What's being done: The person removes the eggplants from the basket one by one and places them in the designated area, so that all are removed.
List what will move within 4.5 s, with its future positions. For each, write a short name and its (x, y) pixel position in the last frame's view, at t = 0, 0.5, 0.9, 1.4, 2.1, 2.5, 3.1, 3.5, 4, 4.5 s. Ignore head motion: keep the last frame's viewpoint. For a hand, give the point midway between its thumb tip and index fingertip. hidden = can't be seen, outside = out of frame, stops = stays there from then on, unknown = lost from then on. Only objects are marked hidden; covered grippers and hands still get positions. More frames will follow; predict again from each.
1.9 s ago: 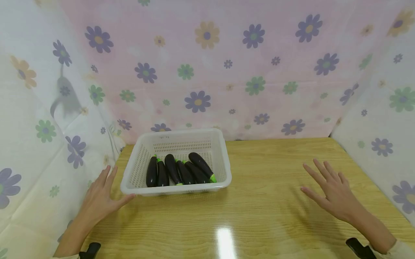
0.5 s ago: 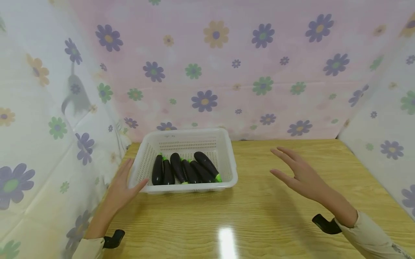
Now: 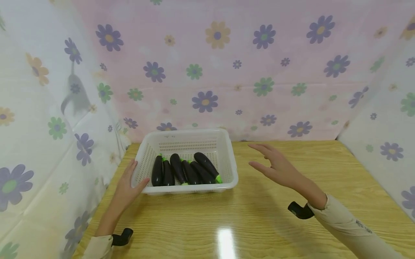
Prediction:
dark purple eggplant with green stem: (207, 166) (207, 166) (207, 166) (207, 166) (207, 166) (207, 166) (209, 166) (211, 163) (213, 157) (222, 148)
right hand: (255, 155) (238, 151) (226, 149) (214, 148) (207, 152) (207, 155) (208, 161) (210, 156) (211, 149) (221, 139)

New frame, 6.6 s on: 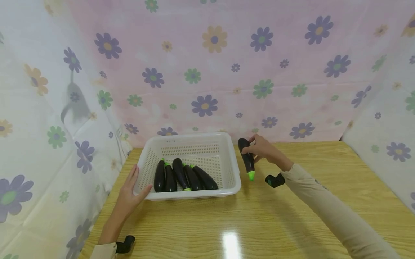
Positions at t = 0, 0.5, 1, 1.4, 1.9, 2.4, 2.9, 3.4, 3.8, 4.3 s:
dark purple eggplant with green stem: (247, 157) (245, 156) (248, 162) (248, 164) (248, 168) stops
right hand: (249, 148) (250, 150) (250, 154) (250, 157) (249, 158) (248, 157) (245, 155) (245, 150) (242, 145) (235, 143)

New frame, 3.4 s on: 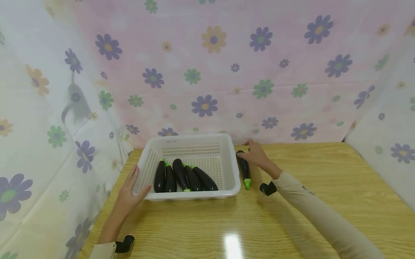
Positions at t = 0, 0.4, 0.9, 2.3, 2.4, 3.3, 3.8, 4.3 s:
right hand: (245, 150) (242, 145) (234, 143) (212, 159) (211, 160) (204, 168) (202, 169) (203, 175)

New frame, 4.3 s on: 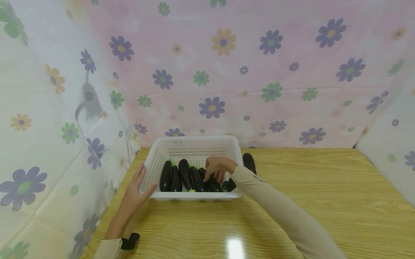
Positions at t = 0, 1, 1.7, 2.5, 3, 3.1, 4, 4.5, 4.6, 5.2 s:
dark purple eggplant with green stem: (211, 181) (216, 177) (221, 171) (246, 164) (255, 163) (257, 164) (269, 166) (270, 169) (270, 168) (269, 172)
right hand: (209, 176) (215, 173) (219, 164) (244, 156) (254, 155) (256, 155) (268, 157) (271, 160) (271, 160) (272, 164)

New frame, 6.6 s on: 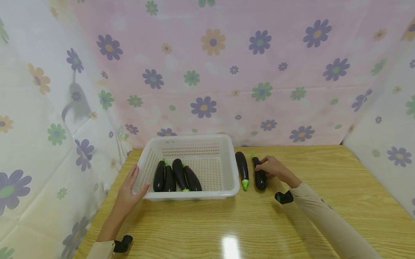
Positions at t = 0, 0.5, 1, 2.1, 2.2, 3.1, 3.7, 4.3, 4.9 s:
right hand: (262, 167) (262, 165) (261, 162) (241, 149) (239, 149) (215, 153) (204, 162) (196, 166) (190, 173)

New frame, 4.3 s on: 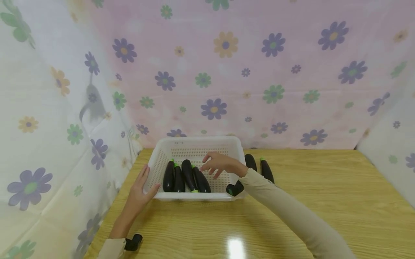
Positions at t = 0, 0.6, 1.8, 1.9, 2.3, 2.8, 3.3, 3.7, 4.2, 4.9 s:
dark purple eggplant with green stem: (202, 180) (202, 180) (205, 179) (205, 179) (212, 176) (219, 170) (228, 172) (238, 171) (247, 172) (258, 177)
right hand: (206, 167) (199, 174) (204, 175) (203, 174) (210, 168) (217, 162) (226, 163) (237, 162) (246, 162) (258, 166)

